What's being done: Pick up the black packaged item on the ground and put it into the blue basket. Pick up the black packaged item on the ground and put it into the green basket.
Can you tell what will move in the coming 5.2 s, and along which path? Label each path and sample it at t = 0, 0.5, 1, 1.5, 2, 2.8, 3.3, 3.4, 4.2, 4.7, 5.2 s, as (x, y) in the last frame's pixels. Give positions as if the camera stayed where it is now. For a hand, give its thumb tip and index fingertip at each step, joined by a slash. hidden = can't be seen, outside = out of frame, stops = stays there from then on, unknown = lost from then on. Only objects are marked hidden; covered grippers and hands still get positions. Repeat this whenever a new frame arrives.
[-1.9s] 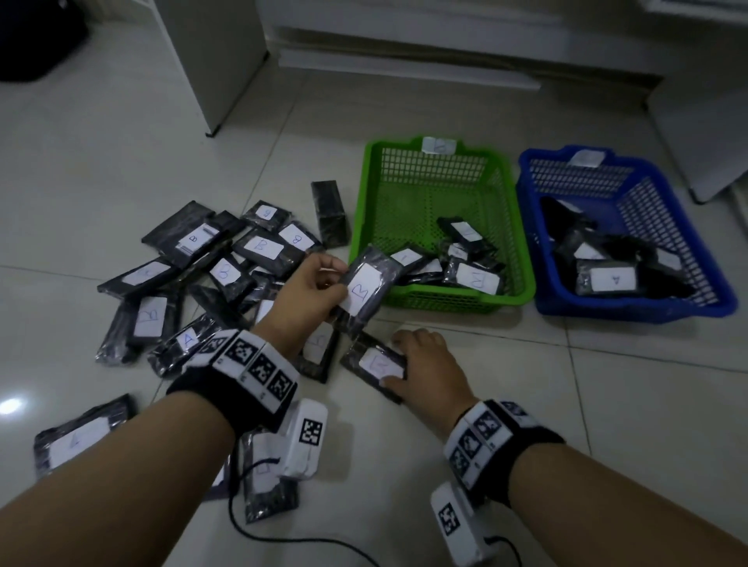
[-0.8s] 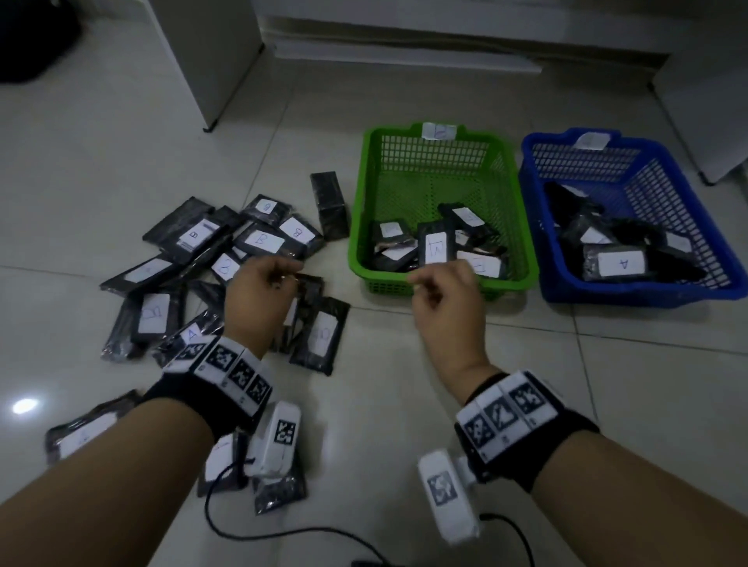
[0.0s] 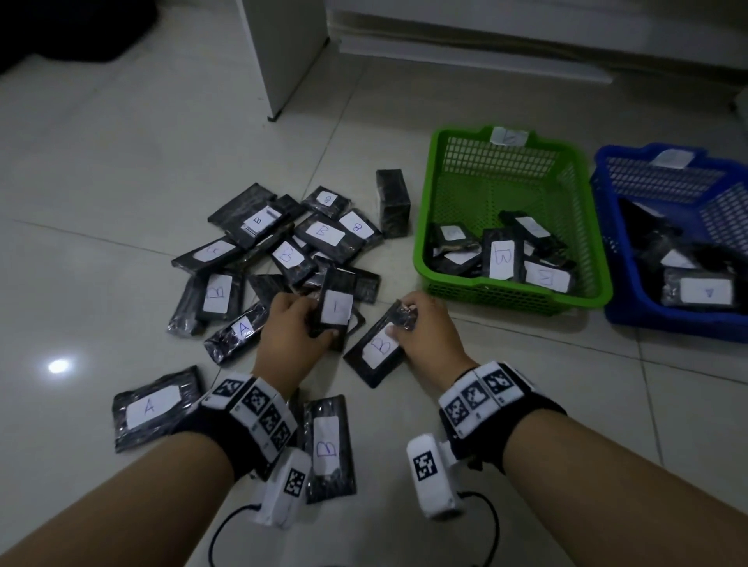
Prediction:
black packet with white label: (337, 306) (411, 258) (583, 226) (687, 242) stops
black packet labelled B: (381, 345) (492, 249) (490, 252) stops
black packet labelled B: hidden hidden hidden hidden hidden (343, 547) (356, 462) (369, 431) (493, 246) (474, 217) (452, 179)
black packet labelled B: (327, 447) (327, 447) (327, 447) (327, 447) (327, 447) (320, 447) (366, 386) (391, 363) (550, 252) (519, 226) (501, 185)
left hand: (334, 329)/(320, 308) (389, 276)/(397, 273) (584, 233)/(578, 228) (712, 275)/(682, 252) (502, 437)/(520, 426) outside/(325, 528) (364, 499)/(340, 447) (379, 461)/(356, 412) (494, 272)/(470, 216) (469, 238)/(442, 201) (366, 269)/(369, 253)
right hand: (389, 326)/(401, 304) (522, 258)/(527, 245) (689, 309)/(670, 298) (725, 359)/(742, 300) (589, 410)/(559, 382) (335, 478)/(311, 397) (384, 373)/(386, 366) (415, 347)/(417, 345) (576, 260)/(575, 247) (531, 232)/(540, 213) (447, 231)/(435, 223)

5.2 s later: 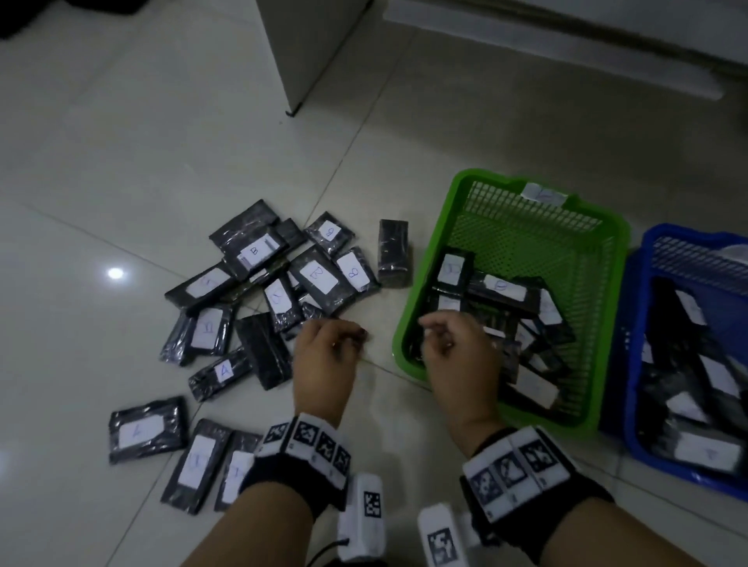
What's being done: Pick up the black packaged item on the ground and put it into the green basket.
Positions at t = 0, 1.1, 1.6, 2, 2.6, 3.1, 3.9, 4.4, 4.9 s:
black packet with white label: hidden (365, 323) (427, 320) hidden hidden hidden (440, 332) stops
black packet with small B label: hidden (398, 285) (477, 299) (479, 278) stops
black packet labelled B: (319, 278) (319, 278) (319, 278) (319, 278) (318, 286) (279, 261) (446, 258) hidden hidden
black packet labelled B: (355, 271) (355, 271) (355, 271) (355, 271) (350, 266) (332, 276) (485, 270) hidden hidden
black packet labelled B: hidden hidden (311, 306) (311, 306) (311, 306) (311, 306) (311, 306) (322, 297) (327, 295)
left hand: (344, 345)/(350, 328) (348, 313)/(338, 297) (425, 319)/(405, 295) (333, 311)/(334, 292) (308, 295)/(304, 264) (270, 277)/(266, 261) (436, 281)/(448, 266) (323, 305)/(318, 283) (330, 301)/(313, 290)
right hand: (429, 334)/(417, 324) (429, 291)/(420, 274) (507, 304)/(502, 288) (406, 308)/(386, 291) (358, 287)/(348, 264) (331, 296)/(336, 264) (487, 281)/(490, 270) (398, 272)/(379, 229) (378, 258)/(384, 219)

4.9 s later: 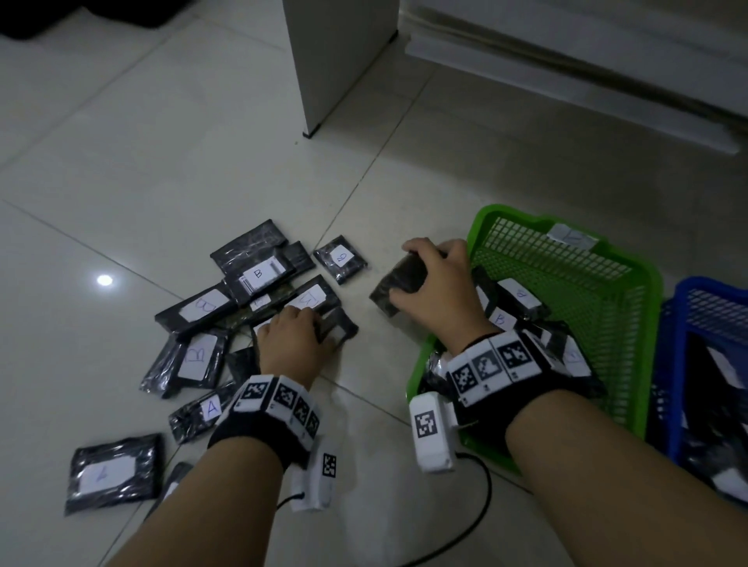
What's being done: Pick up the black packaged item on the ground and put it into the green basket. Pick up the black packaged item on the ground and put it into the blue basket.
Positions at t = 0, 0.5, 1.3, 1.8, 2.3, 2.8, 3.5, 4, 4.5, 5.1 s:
black packet labelled B: (332, 327) (382, 287) (512, 295) (521, 301) stops
thick black wrapped box: (401, 283) (441, 259) (597, 299) (579, 300) stops
black packet labelled B: (257, 384) (257, 384) (257, 384) (257, 384) (257, 384) (263, 382) (256, 383) (398, 355) (476, 355) (474, 353)
black packet labelled B: (276, 338) (276, 338) (276, 338) (276, 338) (276, 338) (276, 338) (310, 330) (481, 333) hidden hidden
left hand: (336, 334)/(318, 321) (374, 269)/(382, 272) (508, 292)/(495, 269) (523, 319)/(513, 288) (397, 380)/(418, 370) (278, 409)/(247, 379) (258, 431)/(238, 421) (422, 391)/(382, 338) (486, 400)/(455, 339) (164, 550)/(144, 522)
right hand: (394, 293)/(403, 250) (452, 226)/(466, 237) (590, 334)/(614, 305) (608, 332)/(587, 322) (490, 384)/(489, 349) (317, 417)/(304, 378) (317, 358)/(318, 348) (484, 363)/(499, 334) (531, 420)/(525, 390) (233, 556)/(236, 493)

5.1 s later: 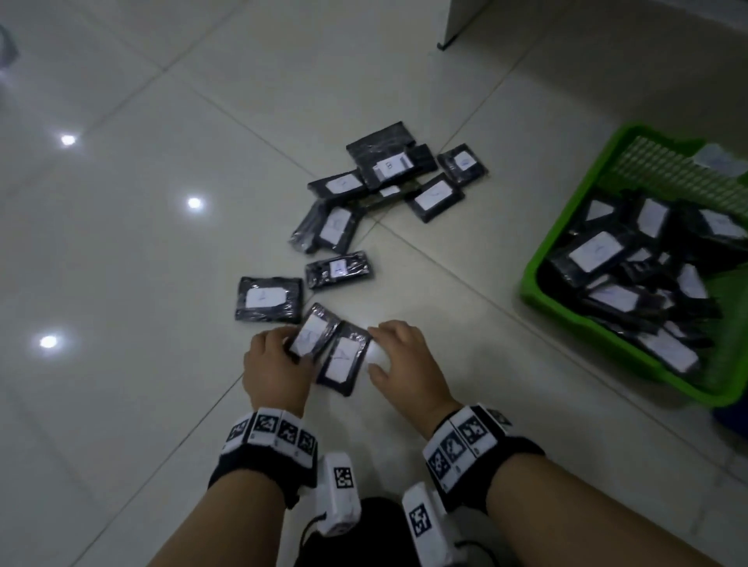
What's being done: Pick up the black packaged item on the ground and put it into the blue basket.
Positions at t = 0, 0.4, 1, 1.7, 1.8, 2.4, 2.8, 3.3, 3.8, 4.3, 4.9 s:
black packet labelled A: (312, 333) (323, 328) (585, 244) (721, 285) stops
black packet labelled A: (344, 358) (349, 355) (623, 317) outside outside outside stops
black packet labelled B: (435, 196) (435, 196) (435, 196) (435, 196) (435, 196) (435, 196) (435, 196) (447, 191) (490, 182) (621, 189) (626, 202)
small square black packet labelled B: (463, 164) (463, 164) (463, 164) (463, 164) (463, 164) (463, 164) (463, 164) (467, 163) (570, 144) (662, 199) (660, 197)
left hand: (310, 356)/(295, 335) (319, 347)/(312, 343) (598, 272)/(586, 235) outside outside (624, 279)/(646, 274) (439, 205)/(435, 182) (444, 200)/(435, 186) (497, 177)/(492, 172) (619, 196)/(616, 174) (627, 203)/(613, 196)
right hand: (366, 366)/(368, 327) (351, 353)/(363, 324) (657, 299)/(674, 279) outside outside (746, 316)/(736, 287) (510, 189)/(507, 167) (463, 180)/(487, 166) (591, 152)/(603, 133) (670, 209)/(678, 204) (662, 227)/(667, 206)

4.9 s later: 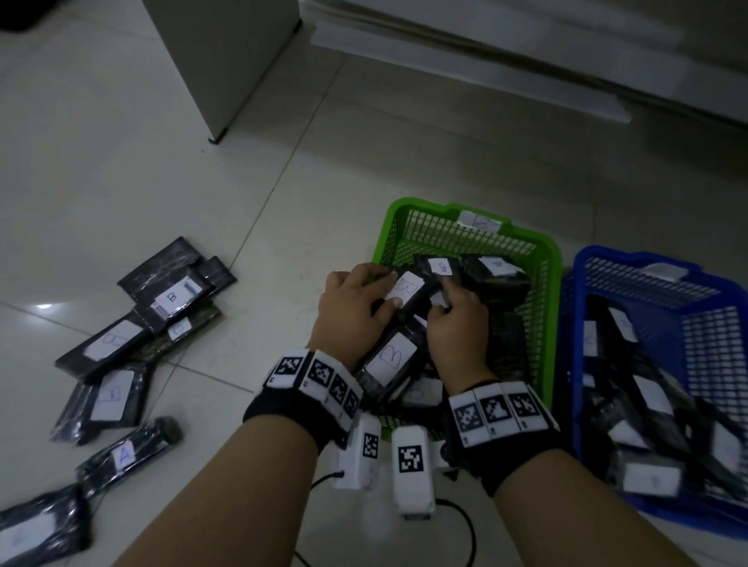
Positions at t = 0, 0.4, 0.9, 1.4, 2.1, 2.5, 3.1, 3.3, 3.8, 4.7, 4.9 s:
long black packet labelled B: (107, 344) (107, 344) (111, 339) (117, 355) (350, 328) (390, 346) stops
slim dark packet labelled B: (179, 330) (179, 330) (175, 331) (184, 343) (430, 338) (446, 360) (441, 370) stops
slim black packet labelled A: (126, 455) (126, 455) (126, 455) (126, 455) (126, 455) (126, 455) (126, 453) (120, 460) (85, 491) (448, 370) (514, 359)
black packet labelled B: (115, 395) (115, 395) (115, 395) (115, 395) (115, 395) (115, 395) (115, 395) (115, 395) (128, 402) (509, 367) (506, 368)
black packet with barcode B label: (175, 297) (175, 297) (175, 297) (186, 298) (238, 296) stops
left hand: (398, 299)/(395, 282) (215, 348)/(225, 333) (108, 353)/(79, 340) (85, 372)/(81, 351) (338, 346)/(322, 343) (368, 374)/(361, 352) (111, 500)/(88, 459) (105, 511)/(84, 474) (65, 527)/(42, 494) (451, 420)/(436, 374) (533, 407)/(512, 363)
right hand: (442, 305)/(444, 277) (314, 305)/(301, 272) (186, 324)/(205, 307) (196, 322)/(205, 310) (443, 315)/(450, 300) (437, 365)/(444, 329) (176, 450)/(151, 425) (124, 424)/(117, 382) (127, 402)/(143, 380) (504, 389)/(534, 369) (571, 421)/(569, 397)

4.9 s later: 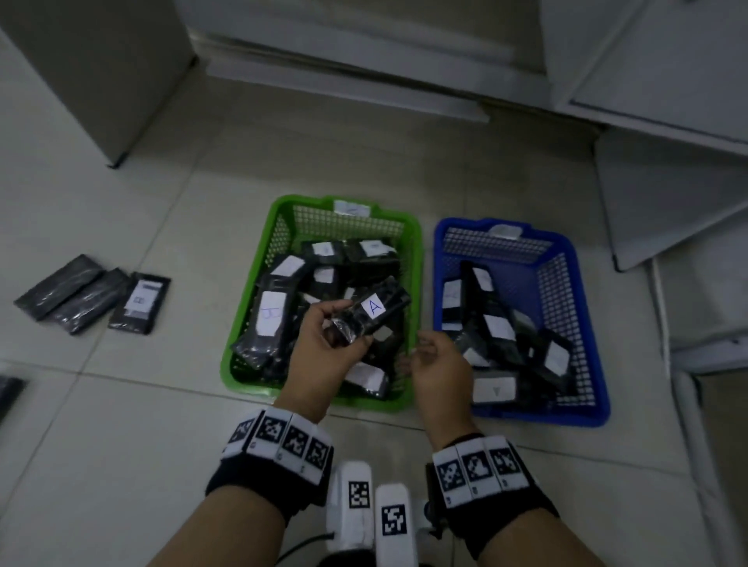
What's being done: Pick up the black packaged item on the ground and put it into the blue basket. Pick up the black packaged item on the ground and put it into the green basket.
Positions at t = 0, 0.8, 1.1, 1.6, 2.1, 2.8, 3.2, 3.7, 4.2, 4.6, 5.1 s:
slim black packet labelled A: (370, 309) (450, 310) (456, 306) (456, 306) (456, 306) (456, 306) (456, 306) (456, 306) (456, 306) (456, 306) hidden
wide black packet labelled A: outside outside outside outside outside (59, 432) (194, 357) (393, 304) (459, 280) (455, 271) (455, 271)
narrow shiny black packet: outside outside outside outside outside (105, 372) (301, 302) (332, 300) (359, 298) stops
left hand: (375, 338)/(356, 307) (425, 329)/(432, 305) (226, 402)/(244, 383) outside outside outside (138, 374)/(128, 338) (376, 298)/(371, 290) (454, 299)/(460, 273) (314, 290)/(330, 283) (71, 314)/(76, 297)
right hand: (420, 351)/(420, 333) (472, 363)/(466, 342) (332, 384)/(328, 348) (68, 495)/(41, 459) outside (80, 358)/(75, 368) (290, 313)/(309, 303) (456, 333)/(446, 325) (480, 368)/(480, 349) (390, 328)/(386, 305) (140, 303)/(140, 275)

